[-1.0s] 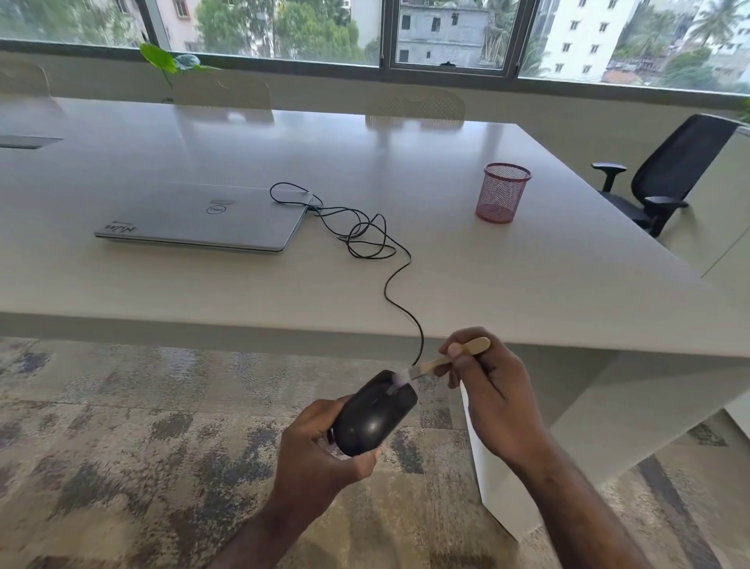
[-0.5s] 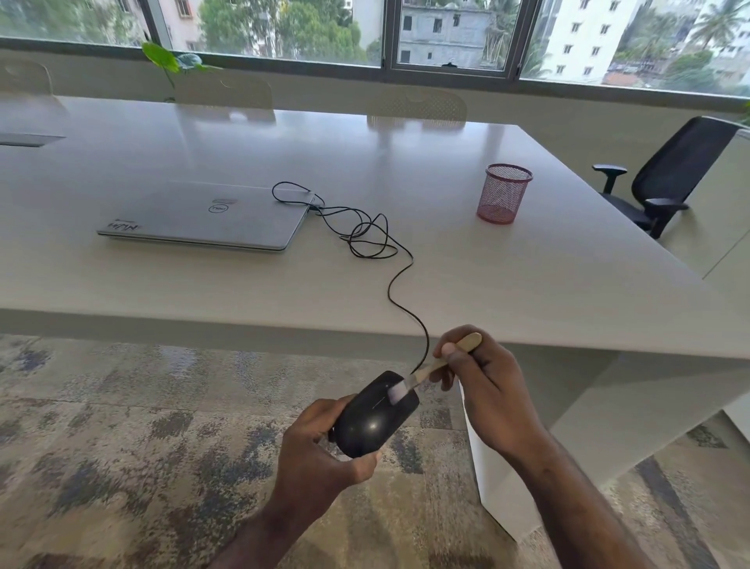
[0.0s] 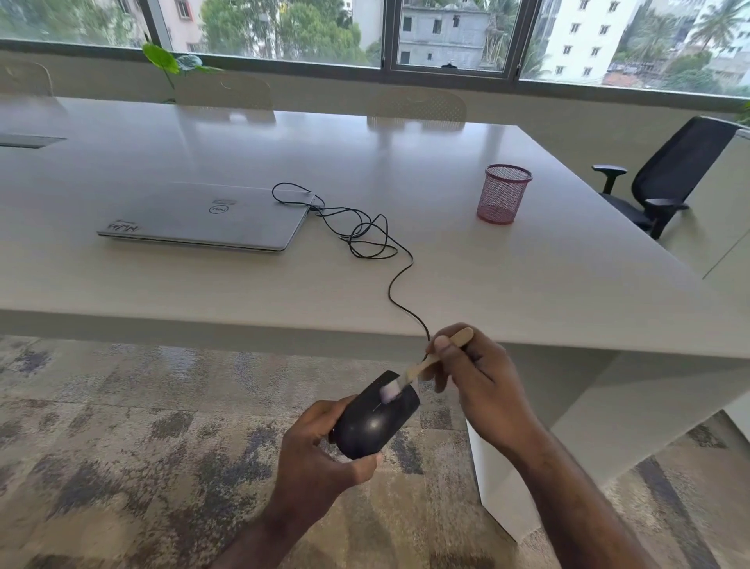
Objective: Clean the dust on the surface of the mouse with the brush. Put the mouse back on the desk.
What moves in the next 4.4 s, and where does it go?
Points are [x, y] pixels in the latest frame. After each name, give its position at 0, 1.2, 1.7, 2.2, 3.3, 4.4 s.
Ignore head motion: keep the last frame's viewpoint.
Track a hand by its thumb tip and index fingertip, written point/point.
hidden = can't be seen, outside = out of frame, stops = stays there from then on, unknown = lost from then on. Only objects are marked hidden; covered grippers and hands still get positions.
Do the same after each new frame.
black wired computer mouse: [376, 414] [377, 416] [376, 402] [385, 335] [438, 257] [438, 263]
small wooden-handled brush: [427, 364] [439, 362] [468, 350] [467, 310] [477, 246] [513, 209]
left hand: [378, 464]/[374, 402] [378, 465]/[373, 400] [381, 452]/[374, 391] [404, 378]/[385, 328] [451, 281]/[431, 262] [405, 242]/[391, 211]
right hand: [437, 337]/[427, 350] [452, 337]/[441, 352] [486, 332]/[471, 341] [474, 314]/[460, 305] [473, 243]/[461, 244] [506, 206]/[499, 213]

